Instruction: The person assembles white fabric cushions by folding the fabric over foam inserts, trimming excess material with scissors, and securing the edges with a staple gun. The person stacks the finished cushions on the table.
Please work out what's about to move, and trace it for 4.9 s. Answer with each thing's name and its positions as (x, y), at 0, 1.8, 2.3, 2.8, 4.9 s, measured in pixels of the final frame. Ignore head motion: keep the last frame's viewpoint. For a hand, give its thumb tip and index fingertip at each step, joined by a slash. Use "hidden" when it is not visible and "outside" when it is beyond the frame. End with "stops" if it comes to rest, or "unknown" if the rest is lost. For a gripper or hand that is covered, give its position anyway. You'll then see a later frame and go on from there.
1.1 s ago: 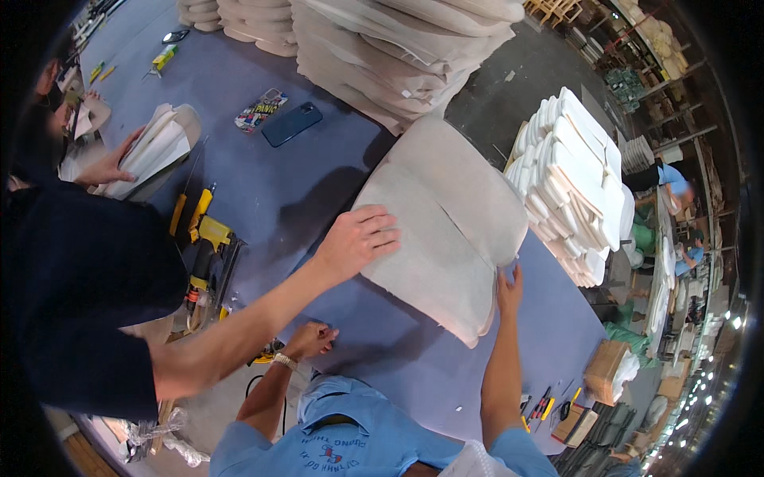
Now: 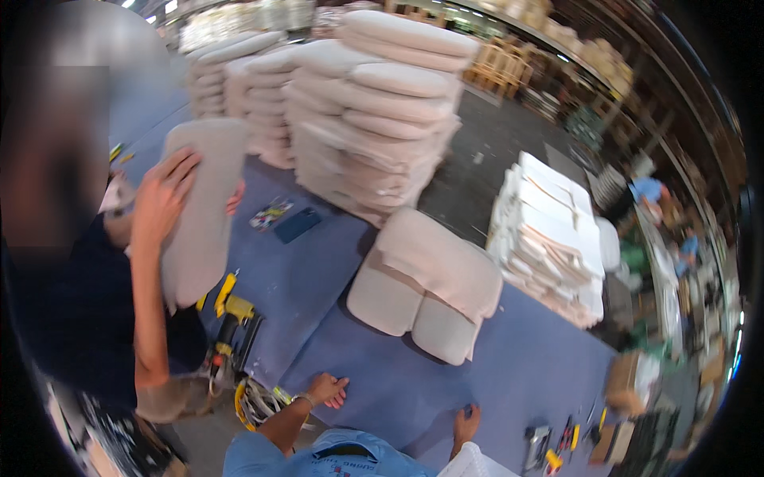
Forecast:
white fabric-covered cushion: (412, 32) hidden hidden (572, 329) (570, 396)
white cushion with loose fabric edge: (203, 209) (203, 209) (203, 209) (203, 209) (414, 319)
left hand: (349, 380)/(343, 396) (308, 340)/(302, 325) (310, 334)/(305, 317) (325, 332)/(321, 318) (390, 328)/(379, 319)

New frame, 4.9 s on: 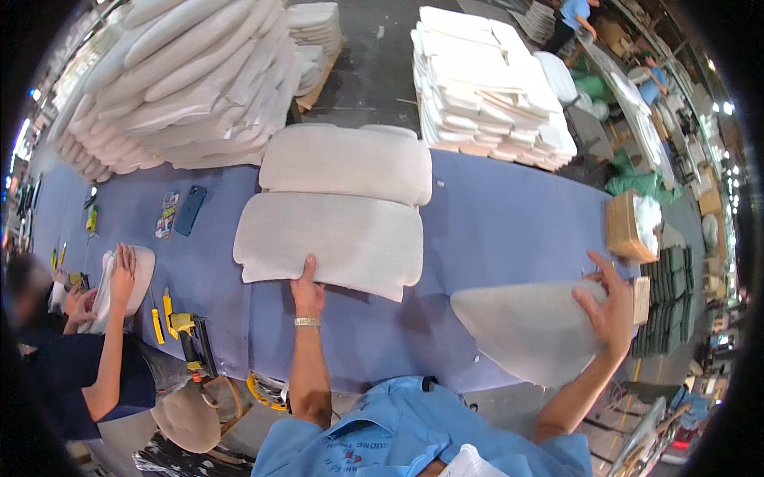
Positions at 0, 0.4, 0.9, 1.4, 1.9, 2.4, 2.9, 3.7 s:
white fabric-covered cushion: (534, 328) (545, 321) (562, 390) (542, 404) (509, 403) (509, 384) (524, 382) (563, 366)
white cushion with loose fabric edge: (328, 240) (339, 227) (343, 216) stops
left hand: (315, 258)/(305, 250) (316, 245)/(323, 243) (526, 358)/(544, 308) unknown
right hand: (575, 297)/(594, 255) (553, 273)/(572, 235) (569, 357)/(591, 324) (556, 391)/(577, 368) (517, 379)/(535, 349) (523, 362)/(542, 330) (536, 364)/(552, 332) (566, 332)/(573, 299)

